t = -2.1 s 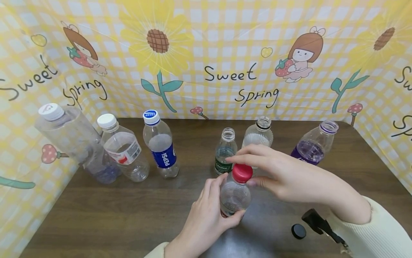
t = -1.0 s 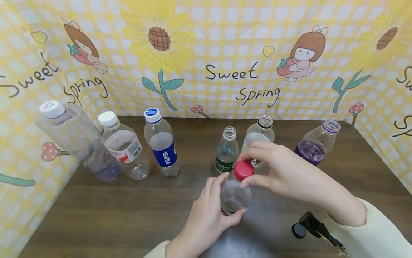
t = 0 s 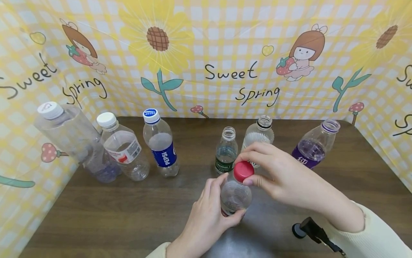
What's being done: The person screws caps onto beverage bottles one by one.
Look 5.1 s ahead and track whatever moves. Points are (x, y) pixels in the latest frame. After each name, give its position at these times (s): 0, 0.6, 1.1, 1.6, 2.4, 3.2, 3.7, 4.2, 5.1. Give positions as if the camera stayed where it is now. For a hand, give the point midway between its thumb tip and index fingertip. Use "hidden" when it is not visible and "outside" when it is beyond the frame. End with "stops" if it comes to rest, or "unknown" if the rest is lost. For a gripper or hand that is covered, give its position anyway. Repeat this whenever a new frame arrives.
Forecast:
clear water bottle with red label: (235, 195) (235, 196) (236, 197) (220, 182) (200, 149) (198, 144) (198, 142) stops
red bottle cap: (243, 171) (244, 171) (243, 171) (224, 154) (197, 124) (194, 114) (195, 111) stops
left hand: (228, 191) (228, 191) (227, 190) (212, 174) (191, 145) (188, 137) (188, 134) (189, 132) (193, 137)
right hand: (232, 174) (231, 174) (231, 170) (241, 162) (314, 178) (348, 194) (340, 199) (337, 200) (339, 204)

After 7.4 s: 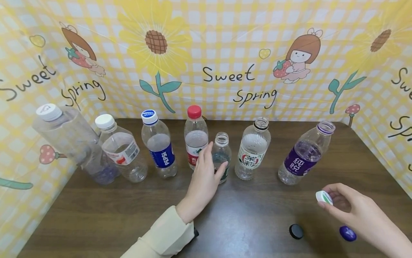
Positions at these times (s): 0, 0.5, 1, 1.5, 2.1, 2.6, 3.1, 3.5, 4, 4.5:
small clear bottle with green label: (221, 158) (223, 178) (236, 194) (240, 203) stops
white and green bottle cap: (324, 198) (308, 190) (277, 183) (255, 179) (249, 185) stops
left hand: (213, 152) (216, 169) (229, 187) (235, 194) (236, 196) stops
right hand: (310, 197) (296, 189) (266, 184) (244, 179) (237, 183) (236, 186) (235, 188) (233, 185) (238, 186) (236, 188)

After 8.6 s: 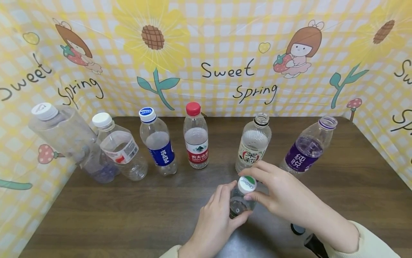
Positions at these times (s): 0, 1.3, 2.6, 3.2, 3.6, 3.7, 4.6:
small clear bottle with green label: (241, 201) (228, 180) (225, 154) (224, 151) stops
white and green bottle cap: (247, 184) (229, 158) (225, 134) (225, 131) stops
black bottle cap: (297, 229) (297, 229) (298, 228) (297, 227) (296, 227) (297, 227) (302, 222)
left hand: (236, 196) (222, 171) (218, 148) (217, 144) (218, 145) (217, 144) (234, 145)
right hand: (234, 186) (270, 195) (285, 226) (285, 225) (285, 225) (285, 225) (289, 220)

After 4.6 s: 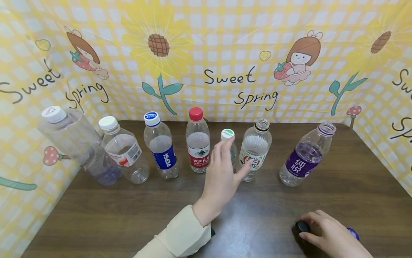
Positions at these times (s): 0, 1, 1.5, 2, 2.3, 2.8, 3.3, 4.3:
clear tea bottle with pale label: (254, 151) (254, 151) (257, 152) (255, 157) (253, 163) (247, 181) (242, 192) (239, 194)
black bottle cap: (303, 226) (304, 222) (303, 220) (305, 206) (310, 193) (299, 174) (270, 166) (248, 171)
left hand: (235, 148) (248, 143) (247, 143) (246, 151) (244, 158) (238, 176) (232, 187) (230, 191)
right hand: (290, 225) (292, 222) (291, 220) (293, 205) (298, 193) (286, 174) (255, 164) (237, 169)

